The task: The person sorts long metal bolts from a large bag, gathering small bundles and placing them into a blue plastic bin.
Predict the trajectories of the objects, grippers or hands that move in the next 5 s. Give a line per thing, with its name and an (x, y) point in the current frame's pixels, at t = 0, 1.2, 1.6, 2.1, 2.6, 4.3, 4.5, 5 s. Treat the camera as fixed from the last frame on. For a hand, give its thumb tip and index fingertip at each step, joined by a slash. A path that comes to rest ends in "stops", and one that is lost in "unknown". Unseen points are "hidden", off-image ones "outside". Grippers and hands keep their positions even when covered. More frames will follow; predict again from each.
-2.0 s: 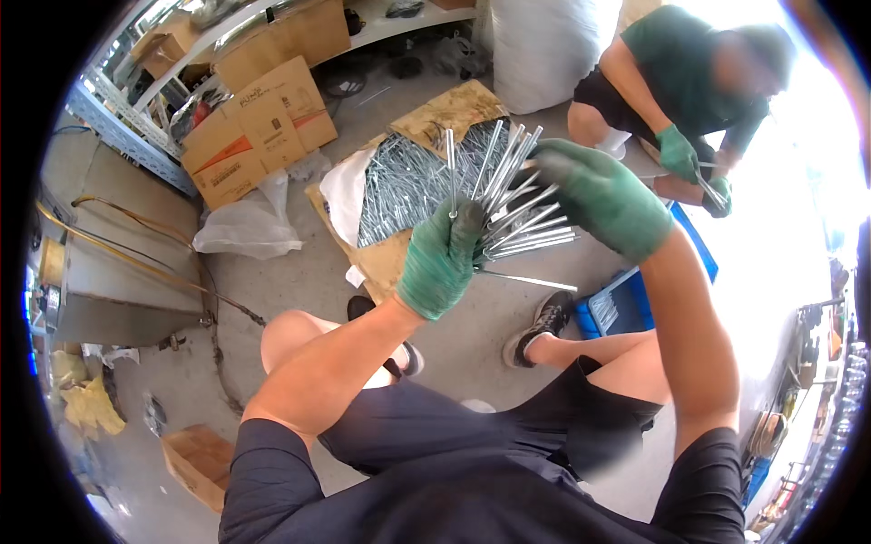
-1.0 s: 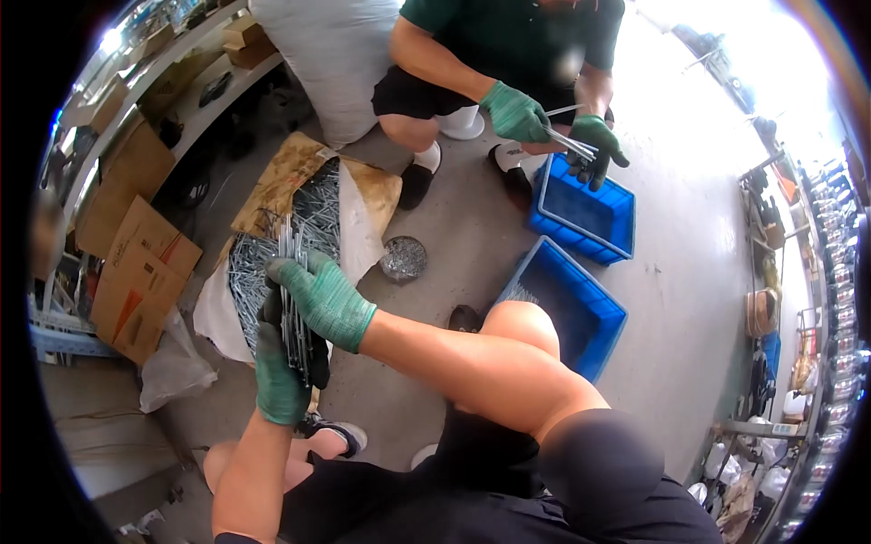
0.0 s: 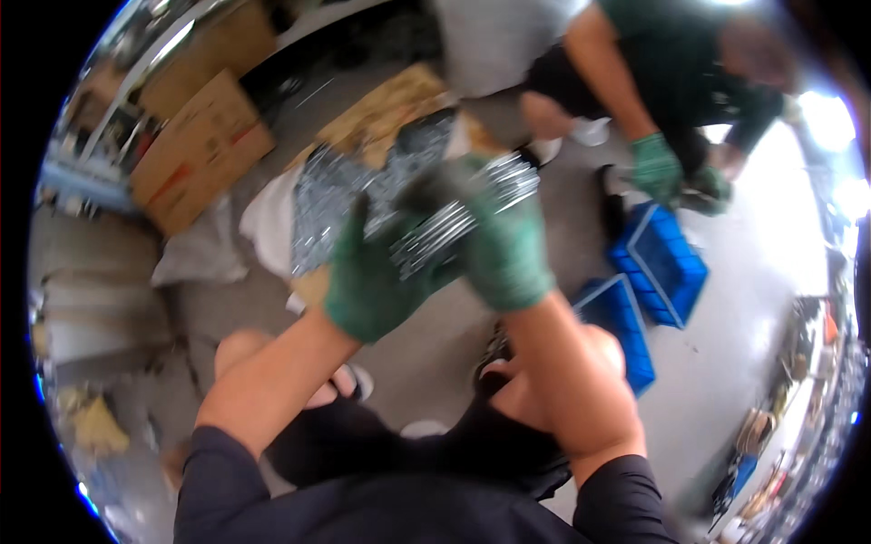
bundle of long silver bolts: (463, 218) (425, 274) (403, 275) (713, 294) (565, 362) hidden hidden hidden
left hand: (357, 193)/(431, 182) (339, 219)/(421, 230) (376, 259)/(400, 270) (411, 279)/(417, 292) (414, 281)/(412, 295) (436, 364)/(442, 358) (424, 368)/(432, 361) (424, 376)/(431, 368)
right hand: (451, 183)/(430, 181) (417, 223)/(417, 236) (335, 285)/(348, 294) (694, 289)/(665, 255) (565, 351)/(570, 360) (311, 212)/(325, 198) (320, 231)/(341, 202) (322, 230)/(344, 216)

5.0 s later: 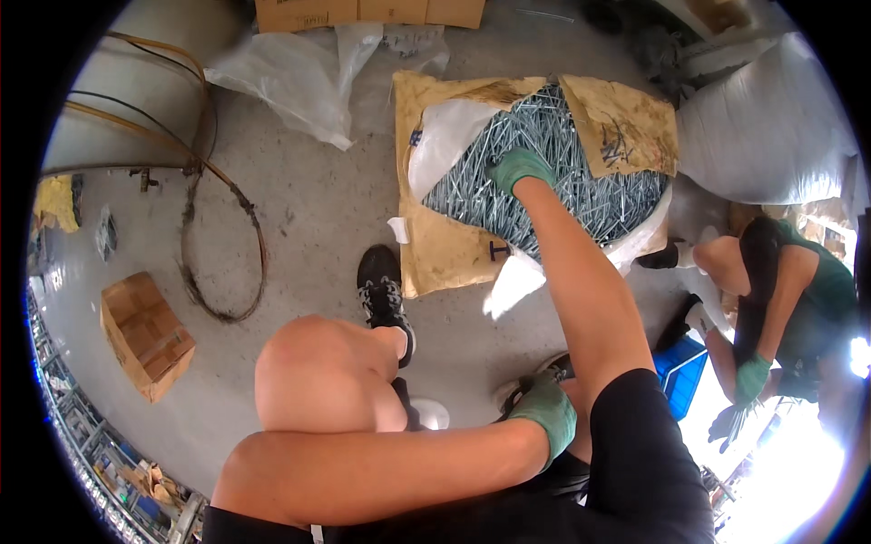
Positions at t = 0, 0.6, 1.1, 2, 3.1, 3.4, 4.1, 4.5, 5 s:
bundle of long silver bolts: hidden hidden hidden (604, 158) (727, 302) (685, 281) (647, 318) (627, 341) (609, 408)
left hand: (542, 430)/(544, 420) (542, 434)/(545, 422) (549, 434)/(553, 421) (525, 438)/(535, 422) (760, 342)/(759, 316) (720, 275)/(707, 299) (678, 268)/(675, 301) (654, 328)/(651, 323) (657, 392)/(629, 411)
right hand: (486, 163)/(513, 164) (497, 159)/(517, 165) (503, 170)/(521, 167) (588, 170)/(597, 168) (737, 340)/(739, 332) (711, 316)/(701, 309) (701, 334)/(678, 322) (659, 347)/(650, 308) (668, 378)/(618, 358)

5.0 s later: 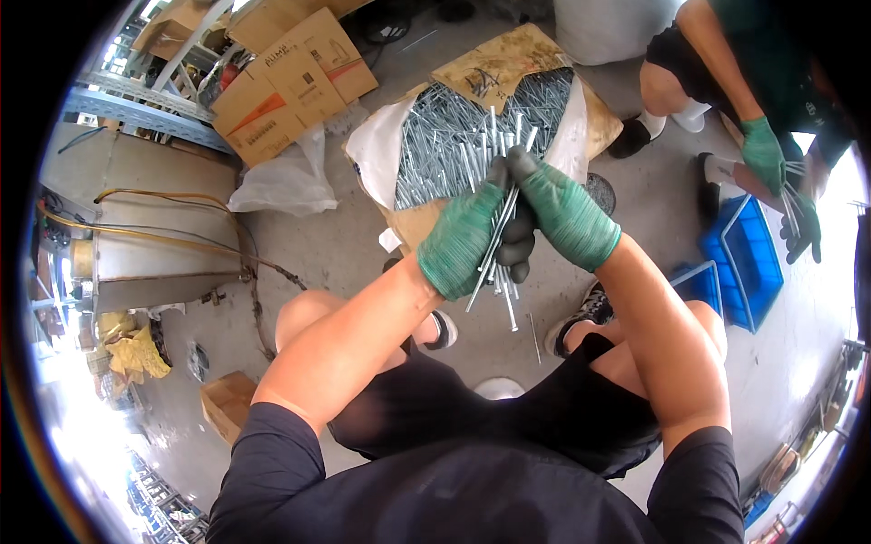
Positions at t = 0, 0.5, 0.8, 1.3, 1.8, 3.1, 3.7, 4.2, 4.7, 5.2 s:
bundle of long silver bolts: (498, 218) (445, 216) (429, 199) (451, 187) (467, 193) (497, 177) (533, 206) (507, 193) (470, 192) (530, 163)
single long silver bolt: (535, 339) (535, 339) (538, 347) (512, 252) hidden hidden hidden hidden hidden hidden
left hand: (503, 166)/(527, 210) (465, 154)/(478, 182) (436, 140)/(451, 159) (484, 183)/(493, 191) (491, 180)/(516, 193) (539, 208)/(530, 211) (528, 204)/(543, 244) (517, 199)/(526, 200) (473, 169)/(492, 171) (549, 232)/(546, 207)
right hand: (512, 152)/(493, 183) (535, 300)/(535, 293) (535, 319)/(540, 320) (533, 207)/(532, 211) (515, 150)/(505, 156) (533, 166)/(482, 183) (537, 149)/(497, 182) (519, 163)/(503, 179) (536, 138)/(516, 153) (514, 161)/(516, 173)

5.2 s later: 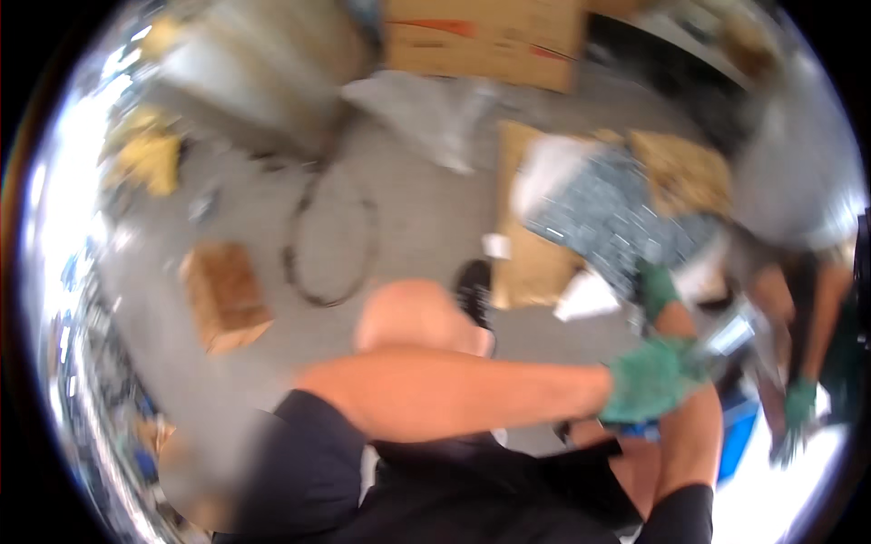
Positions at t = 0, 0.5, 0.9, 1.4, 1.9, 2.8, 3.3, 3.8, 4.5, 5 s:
bundle of long silver bolts: (714, 347) (728, 347) (737, 347) (749, 347) (719, 361) (703, 373) (699, 367) (700, 335) (753, 409) (708, 384)
left hand: (690, 403)/(697, 380) (707, 375)/(713, 359) (721, 366)/(725, 357) (723, 382)/(716, 381) (714, 376)/(688, 388) (699, 389)/(676, 395) (697, 384)/(685, 389) (658, 397)/(687, 377) (704, 310)/(696, 352) (696, 349)/(682, 372)
right hand: (639, 262)/(631, 271) (671, 222)/(653, 228) (753, 302)/(714, 288) (766, 345)/(752, 315) (750, 372)/(743, 331) (785, 379)/(764, 346) (807, 421)/(779, 428) (622, 437)/(650, 413) (775, 389)/(738, 394) (749, 374)/(718, 370)

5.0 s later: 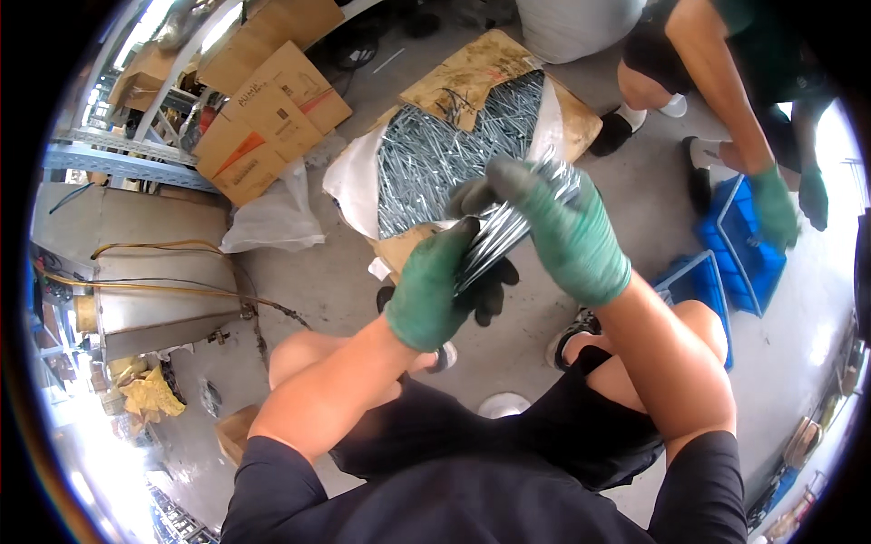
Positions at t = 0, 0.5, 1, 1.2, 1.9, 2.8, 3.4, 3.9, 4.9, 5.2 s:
bundle of long silver bolts: (506, 228) (456, 199) (415, 196) (423, 190) (451, 194) (480, 205) (468, 207) (453, 215) (466, 226) (468, 229)
handful of small metal washers: hidden hidden hidden hidden hidden (591, 201) (565, 177) (529, 195) (546, 218) (548, 206)
left hand: (457, 216)/(504, 239) (464, 217)/(486, 237) (412, 200)/(439, 229) (421, 199)/(446, 228) (448, 200)/(469, 236) (488, 227)/(494, 243) (474, 241)/(482, 250) (451, 257)/(454, 245) (476, 267)/(468, 258) (476, 274)/(477, 241)
right hand: (492, 179)/(474, 213) (551, 194)/(538, 211) (578, 209)/(575, 194) (584, 209)/(580, 193) (576, 211)/(576, 203) (598, 189)/(589, 190) (569, 156)/(550, 153) (530, 168)/(512, 171) (547, 192)/(523, 191) (541, 198)/(522, 202)

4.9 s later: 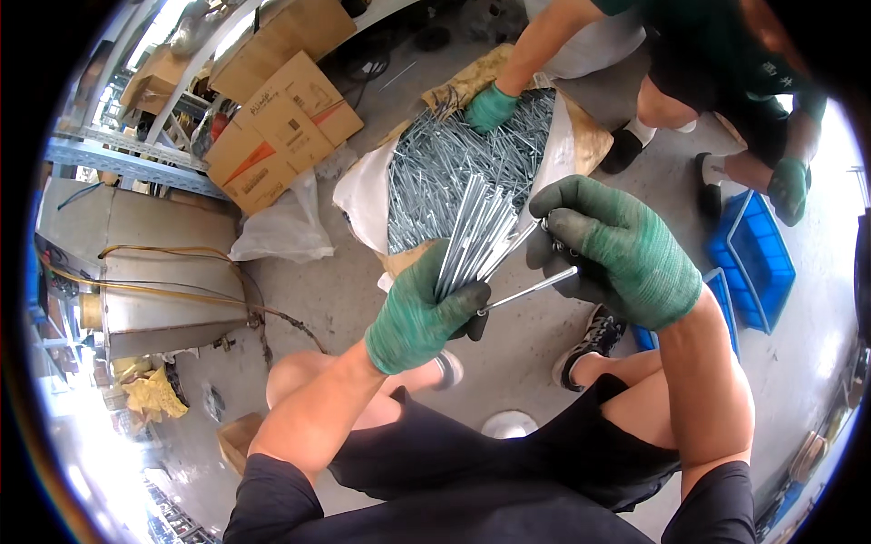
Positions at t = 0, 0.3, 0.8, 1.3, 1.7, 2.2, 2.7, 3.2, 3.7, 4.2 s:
bundle of long silver bolts: (476, 248) (478, 251) (484, 261) (488, 259) (487, 256) (484, 255) (491, 261) (491, 264) (488, 261) (491, 270)
handful of small metal washers: (558, 242) (560, 230) (579, 232) (589, 227) (581, 220) (572, 228) (576, 238) (576, 238) hidden hidden
left hand: (486, 290)/(478, 280) (485, 297)/(487, 263) (485, 304)/(482, 276) (490, 309)/(492, 290) (481, 291)/(492, 290) (486, 292)/(492, 274) (479, 290)/(488, 278) (487, 302)/(485, 287) (488, 302)/(494, 278) (489, 302)/(488, 291)
right hand: (559, 216)/(535, 213) (553, 222)/(533, 225) (559, 250)/(544, 245) (568, 243)/(550, 237) (564, 232)/(544, 221) (560, 231)/(537, 223) (582, 223)/(555, 223) (578, 220)/(547, 212) (566, 229)/(541, 227) (569, 242)/(540, 242)

